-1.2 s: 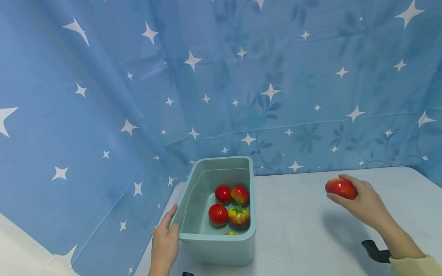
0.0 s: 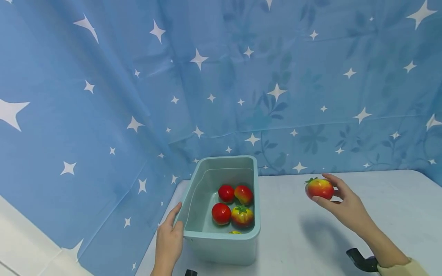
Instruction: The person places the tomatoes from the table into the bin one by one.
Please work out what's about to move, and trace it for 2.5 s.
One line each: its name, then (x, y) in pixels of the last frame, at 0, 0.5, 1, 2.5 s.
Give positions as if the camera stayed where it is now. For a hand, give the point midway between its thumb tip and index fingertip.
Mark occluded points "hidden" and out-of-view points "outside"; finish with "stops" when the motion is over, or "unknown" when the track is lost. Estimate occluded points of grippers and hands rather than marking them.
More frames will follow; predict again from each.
red and yellow tomato with green stem: (320, 189) (324, 189) (324, 191) (252, 182)
right hand: (323, 187) (326, 187) (324, 185) (253, 179)

